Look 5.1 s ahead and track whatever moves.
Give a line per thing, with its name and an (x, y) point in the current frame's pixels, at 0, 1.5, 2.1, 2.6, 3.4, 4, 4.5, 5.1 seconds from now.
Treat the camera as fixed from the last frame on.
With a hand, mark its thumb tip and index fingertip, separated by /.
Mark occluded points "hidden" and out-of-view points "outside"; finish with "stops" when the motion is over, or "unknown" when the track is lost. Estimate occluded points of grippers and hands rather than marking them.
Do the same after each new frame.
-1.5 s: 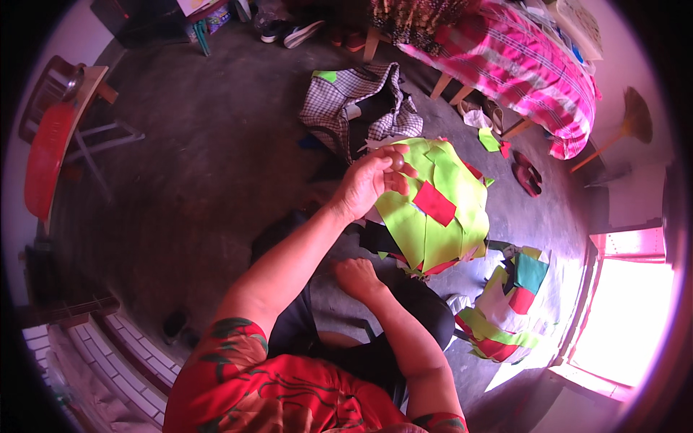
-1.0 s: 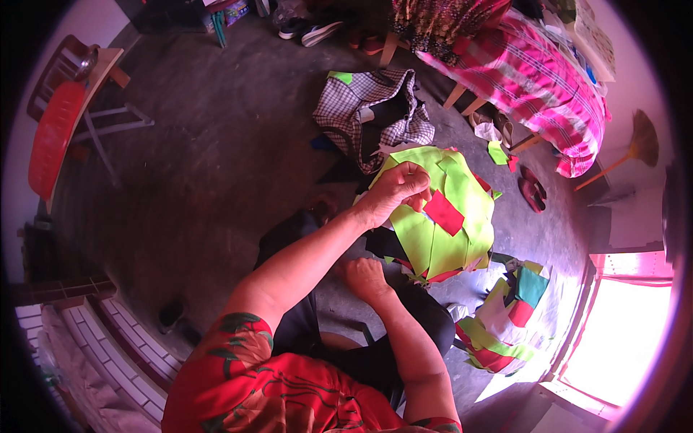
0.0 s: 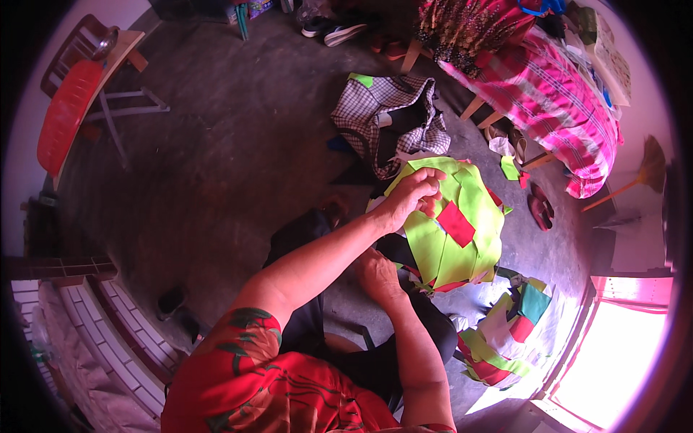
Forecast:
small round grape: hidden hidden (478, 281) (474, 308) (475, 337) (460, 224) (451, 218) (446, 203)
left hand: (434, 186)/(444, 179) (450, 207)/(453, 216) (472, 268)/(481, 286) (464, 299)/(481, 316) (463, 329)/(481, 349) (451, 227)/(468, 214) (452, 229)/(459, 199) (434, 192)/(455, 194)
right hand: (360, 262)/(357, 257) (359, 272)/(362, 260) (354, 273)/(357, 261) (354, 278)/(357, 267) (351, 284)/(355, 274) (358, 263)/(359, 254) (352, 278)/(351, 270) (353, 279)/(353, 270)

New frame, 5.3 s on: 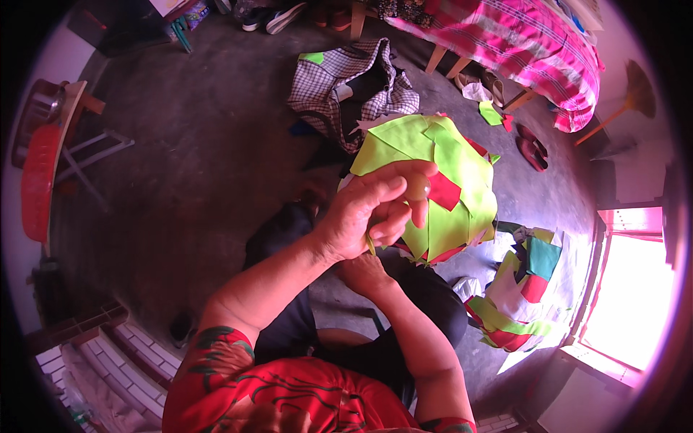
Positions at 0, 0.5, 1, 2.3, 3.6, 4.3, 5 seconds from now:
small round grape: (417, 187) (437, 282) (392, 411) hidden hidden hidden hidden
left hand: (396, 176)/(429, 170) (413, 276)/(450, 260) (364, 422)/(416, 409) (361, 407)/(400, 388) (420, 343)/(427, 334) (374, 281)/(377, 261) (369, 276)/(374, 256)
right hand: (338, 256)/(336, 246) (345, 270)/(344, 261) (338, 277)/(337, 262) (332, 255)/(329, 245) (467, 362)/(463, 358) (448, 342)/(456, 328) (476, 334)/(485, 326)

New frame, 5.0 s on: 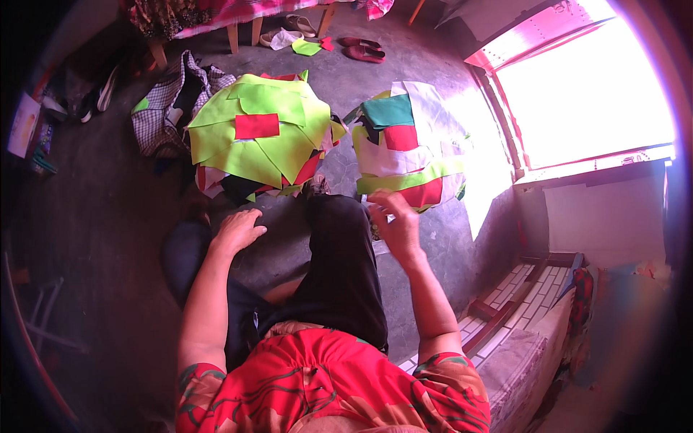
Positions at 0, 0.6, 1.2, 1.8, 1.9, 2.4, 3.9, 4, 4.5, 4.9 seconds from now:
large white fabric piece: (432, 114) (432, 114) (454, 97) (284, 134) (236, 162) (214, 177) (226, 149) (225, 148) (224, 155) (222, 137)
left hand: (262, 230)/(257, 214) (264, 229)/(259, 214) (266, 228)/(261, 213) (259, 186)/(252, 172) (252, 184)/(237, 164) (253, 184)/(226, 159) (223, 136)/(219, 135) (233, 142)/(221, 139) (249, 156)/(239, 152) (222, 148)/(226, 147)
right hand: (373, 209)/(375, 197) (414, 135)/(426, 130) (489, 100)/(487, 100) (351, 84)/(350, 76) (304, 108)/(305, 101) (252, 166)/(251, 160) (268, 132)/(259, 127) (272, 126)/(263, 122) (256, 138)/(250, 143) (275, 121)/(265, 124)

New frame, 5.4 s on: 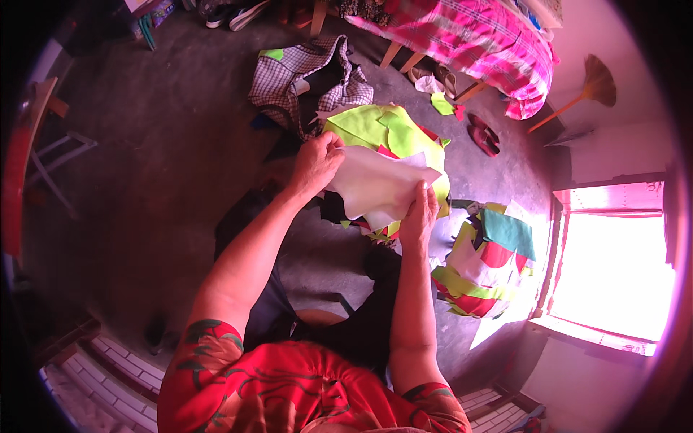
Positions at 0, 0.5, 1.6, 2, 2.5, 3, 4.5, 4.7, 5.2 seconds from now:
large white fabric piece: (378, 182) (415, 121) (370, 140) (366, 152) stops
left hand: (341, 153)/(339, 150) (348, 121)/(348, 117) (335, 161)/(333, 149) (324, 172)/(322, 161) (321, 179)/(322, 174) (316, 174)/(317, 171) (326, 184)/(326, 168) stops
right hand: (426, 182)/(413, 176) (457, 107)/(462, 102) (403, 172)/(407, 157) (404, 180)/(398, 180) (368, 190)/(376, 158) (383, 185)/(403, 154) (498, 296)/(506, 295) stops

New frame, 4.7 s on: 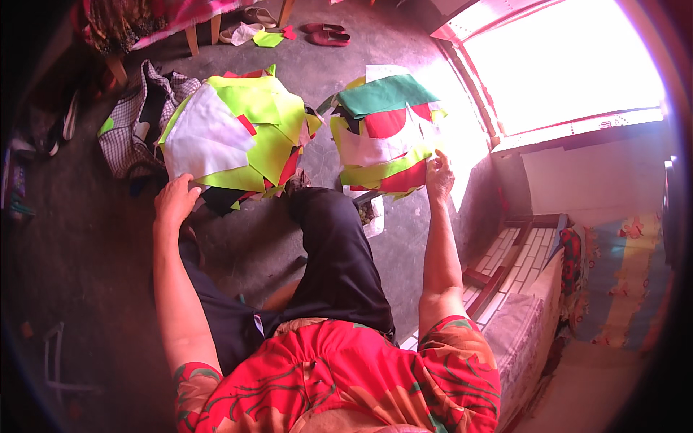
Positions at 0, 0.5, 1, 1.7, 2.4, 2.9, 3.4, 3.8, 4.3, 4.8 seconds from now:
pale pink fabric piece: hidden (442, 147) (451, 156) (474, 141) (304, 78) (240, 89) (234, 97) stops
right hand: (431, 159)/(438, 152) (428, 157)/(438, 147) (441, 161)/(445, 162) (497, 123)/(496, 122) (315, 50)/(319, 60) (217, 118)/(217, 107) (302, 198)/(294, 175) (322, 222)/(317, 203) (344, 211)/(345, 193) (402, 171)/(406, 157)

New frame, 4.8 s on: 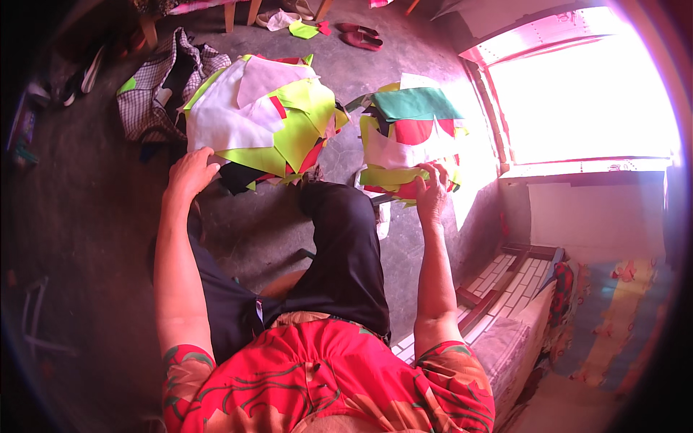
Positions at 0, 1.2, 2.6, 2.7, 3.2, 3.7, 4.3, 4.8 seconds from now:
long lime-green fabric strip: (405, 175) (268, 181) (284, 118) (286, 111) (264, 116) (261, 122) (264, 114) (264, 114)
left hand: (215, 166)/(210, 154) (243, 165)/(255, 136) (222, 151)/(220, 143) (228, 151)/(224, 140) (217, 151)/(216, 132) (216, 151)/(213, 136) (213, 151)/(208, 138) (215, 151)/(207, 140)
right hand: (420, 180)/(426, 166) (257, 155)/(259, 145) (333, 103)/(332, 100) (334, 93)/(334, 88) (291, 106)/(295, 77) (262, 135)/(269, 100) (342, 118)/(360, 81) (376, 121)/(395, 99)

